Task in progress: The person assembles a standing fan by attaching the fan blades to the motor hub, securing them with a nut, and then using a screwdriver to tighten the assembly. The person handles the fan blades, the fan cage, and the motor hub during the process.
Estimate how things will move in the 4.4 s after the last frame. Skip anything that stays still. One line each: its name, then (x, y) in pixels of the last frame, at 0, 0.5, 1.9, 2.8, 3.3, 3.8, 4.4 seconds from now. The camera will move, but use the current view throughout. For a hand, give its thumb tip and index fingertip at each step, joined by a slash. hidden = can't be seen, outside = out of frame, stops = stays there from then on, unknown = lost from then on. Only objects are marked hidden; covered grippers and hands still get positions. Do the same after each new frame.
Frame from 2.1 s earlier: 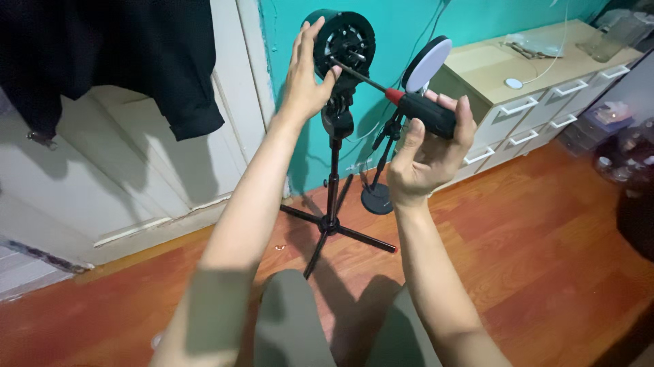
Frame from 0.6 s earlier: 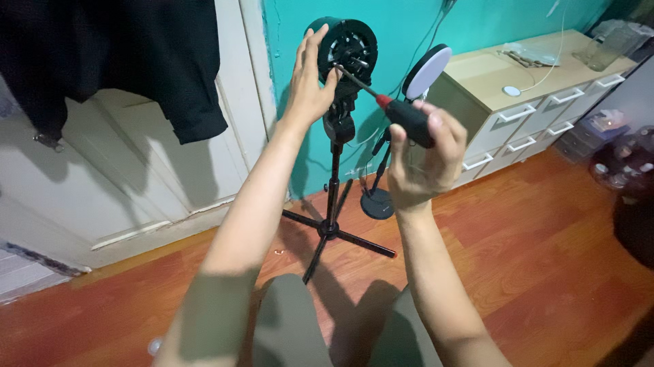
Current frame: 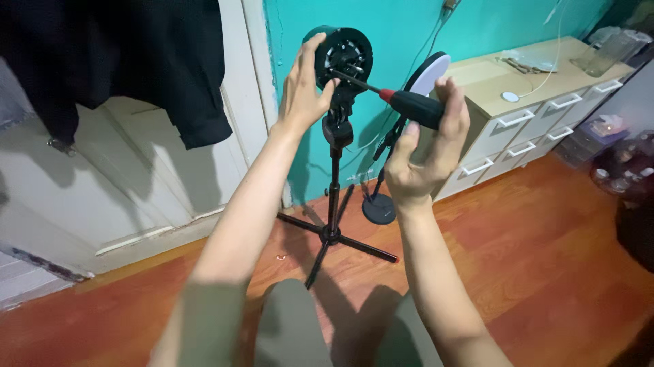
black and red screwdriver: (401, 101) (405, 102) (405, 94) (429, 110) (425, 114) (426, 115) (406, 116)
left hand: (333, 80)/(321, 37) (330, 76)/(332, 68) (330, 78)/(332, 70) (332, 76)/(336, 67) (337, 76)/(329, 71) (338, 73)/(330, 71) (338, 83)/(306, 30)
right hand: (408, 122)/(453, 91) (411, 116)/(468, 93) (407, 100)/(460, 67) (437, 124)/(496, 108) (431, 127)/(487, 113) (430, 128)/(486, 116) (400, 125)/(447, 112)

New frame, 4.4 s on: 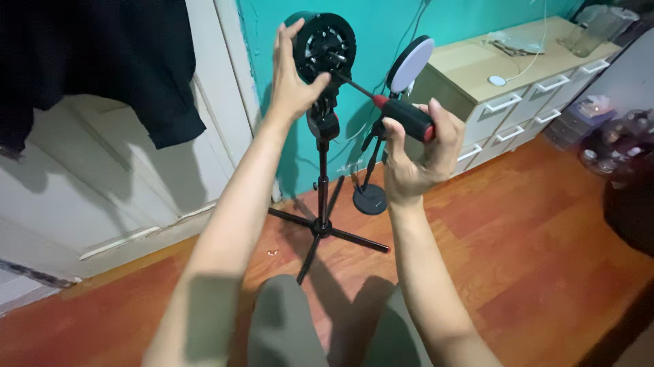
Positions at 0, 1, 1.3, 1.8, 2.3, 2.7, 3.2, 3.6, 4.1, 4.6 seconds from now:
black and red screwdriver: (392, 108) (392, 105) (394, 100) (398, 99) (398, 104) (394, 107) (399, 104) (398, 95) (395, 93) (392, 88)
right hand: (387, 117)/(434, 103) (404, 124)/(453, 101) (406, 118)/(453, 93) (412, 117)/(457, 92) (410, 124)/(466, 100) (397, 123)/(444, 102) (408, 117)/(451, 90) (402, 104)/(452, 76) (412, 110)/(457, 78) (405, 109)/(466, 77)

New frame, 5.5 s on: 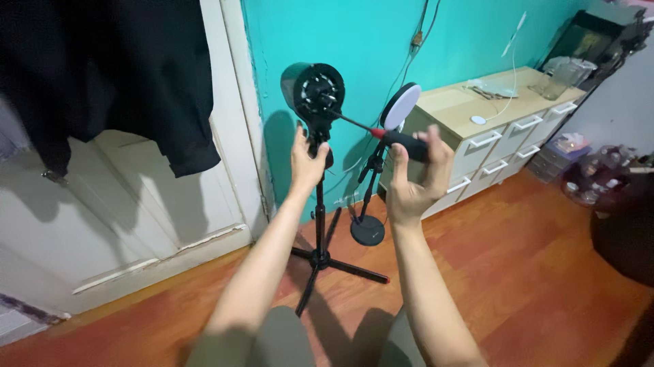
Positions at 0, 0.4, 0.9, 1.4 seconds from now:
left hand: (326, 143)/(302, 119) (364, 142)/(386, 143) (375, 130)/(402, 134) (371, 136)/(391, 126)
right hand: (398, 146)/(435, 125) (401, 144)/(442, 116) (400, 144)/(431, 123) (394, 149)/(421, 130)

